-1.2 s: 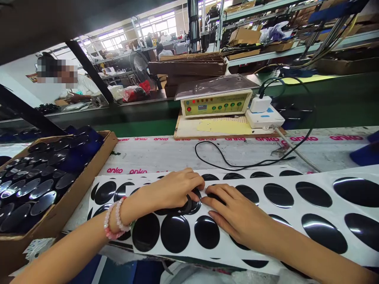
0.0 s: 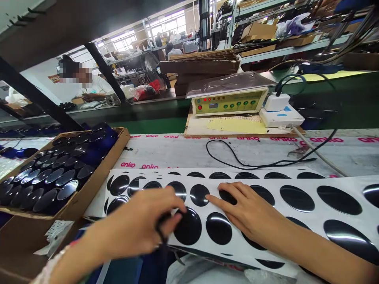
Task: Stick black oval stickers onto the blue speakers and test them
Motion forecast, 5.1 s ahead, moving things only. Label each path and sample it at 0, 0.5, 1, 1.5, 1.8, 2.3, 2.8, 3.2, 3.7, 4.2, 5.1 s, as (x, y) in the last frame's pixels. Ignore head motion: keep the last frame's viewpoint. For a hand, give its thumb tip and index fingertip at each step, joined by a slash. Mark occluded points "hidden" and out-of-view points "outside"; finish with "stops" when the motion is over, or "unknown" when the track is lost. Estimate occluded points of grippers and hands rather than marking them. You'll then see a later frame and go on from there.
white sheet of black oval stickers: (266, 217) (266, 217) (266, 217) (266, 217) (266, 217) (250, 214) (246, 214) (231, 208) stops
bunch of black sticker ring offcuts: (163, 229) (180, 244) (174, 238) (184, 244) (178, 244) (155, 222) (107, 216) (172, 195) (159, 196) (135, 203) (73, 211)
left hand: (171, 213)/(180, 210) (193, 224)/(196, 226) (188, 232)/(179, 225) (193, 226)/(188, 225) (184, 219)/(188, 226) (161, 207)/(167, 205) (126, 183)/(122, 199) (174, 184)/(184, 185) (176, 192)/(171, 190) (143, 186)/(151, 180) (104, 190)/(99, 194)
right hand: (227, 206)/(207, 196) (227, 205)/(207, 195) (229, 205)/(209, 194) (228, 206)/(209, 196) (230, 206)/(212, 195) (184, 214)/(195, 219) (189, 211)/(200, 217) (191, 201)/(200, 201) (191, 201)/(198, 201) (184, 201)/(183, 200) (168, 203)/(163, 201)

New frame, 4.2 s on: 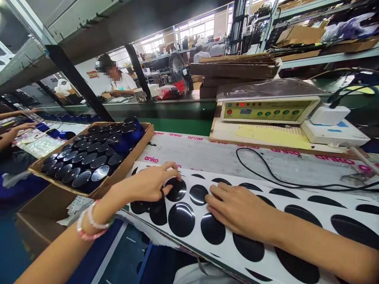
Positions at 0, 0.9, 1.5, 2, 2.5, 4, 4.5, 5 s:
white sheet of black oval stickers: (266, 225) (266, 225) (266, 225) (266, 225) (266, 225) (266, 225) (263, 227) (297, 220)
bunch of black sticker ring offcuts: (161, 199) (113, 195) (178, 233) (154, 236) outside hidden hidden hidden
left hand: (170, 183)/(178, 179) (139, 181)/(133, 184) (191, 226)/(186, 218) (170, 224)/(156, 229) (71, 276)/(115, 247) unknown
right hand: (211, 207)/(209, 206) (193, 206)/(188, 203) (209, 212)/(196, 209) (207, 210)/(195, 208) outside unknown

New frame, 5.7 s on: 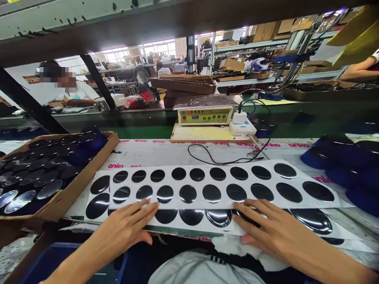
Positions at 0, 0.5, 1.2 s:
left hand: (152, 231)/(159, 211) (182, 222)/(182, 201) (183, 228)/(190, 220)

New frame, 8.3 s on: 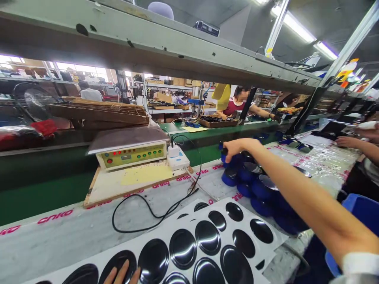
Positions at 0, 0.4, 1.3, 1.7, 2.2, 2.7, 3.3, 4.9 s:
bunch of black sticker ring offcuts: hidden hidden hidden hidden outside (250, 272) (251, 270) (190, 267)
blue speaker with black top: (229, 156) (231, 165) stops
right hand: (222, 153)/(222, 150) (229, 164)/(223, 150) (236, 262)/(230, 269) unknown

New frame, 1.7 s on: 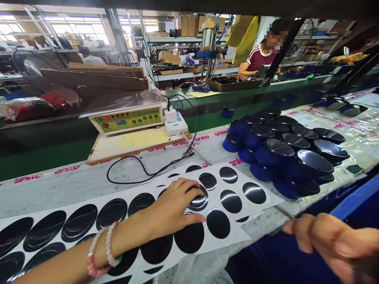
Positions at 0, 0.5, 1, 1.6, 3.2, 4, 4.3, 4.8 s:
bunch of black sticker ring offcuts: hidden (234, 233) (227, 222) (228, 221) (149, 211) (191, 227) (133, 240) (173, 199)
left hand: (205, 221)/(204, 197) (192, 198)/(194, 201) (198, 205)/(199, 210) (203, 205)/(202, 209) (172, 184)/(155, 189) (184, 219)/(194, 224) (156, 215)/(150, 225) (174, 198)/(185, 194)

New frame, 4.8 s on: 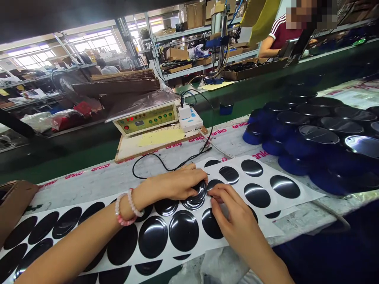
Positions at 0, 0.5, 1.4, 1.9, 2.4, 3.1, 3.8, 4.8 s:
white sheet of black oval stickers: (136, 225) (136, 225) (136, 225) (136, 225) (136, 225) (148, 223) (148, 229) (150, 227)
bunch of black sticker ring offcuts: (194, 193) (158, 201) (180, 241) (176, 241) (175, 221) (173, 201) (180, 203) (144, 262)
left hand: (195, 192)/(206, 189) (158, 196)/(162, 198) (176, 227)/(185, 231) (177, 229)/(190, 217) unknown
right hand: (214, 199)/(207, 197) (213, 200)/(207, 197) (211, 201)/(205, 199) (210, 201)/(204, 200) (211, 202)/(204, 200) (265, 195)/(275, 199) (212, 193)/(204, 183) (210, 194)/(204, 183)

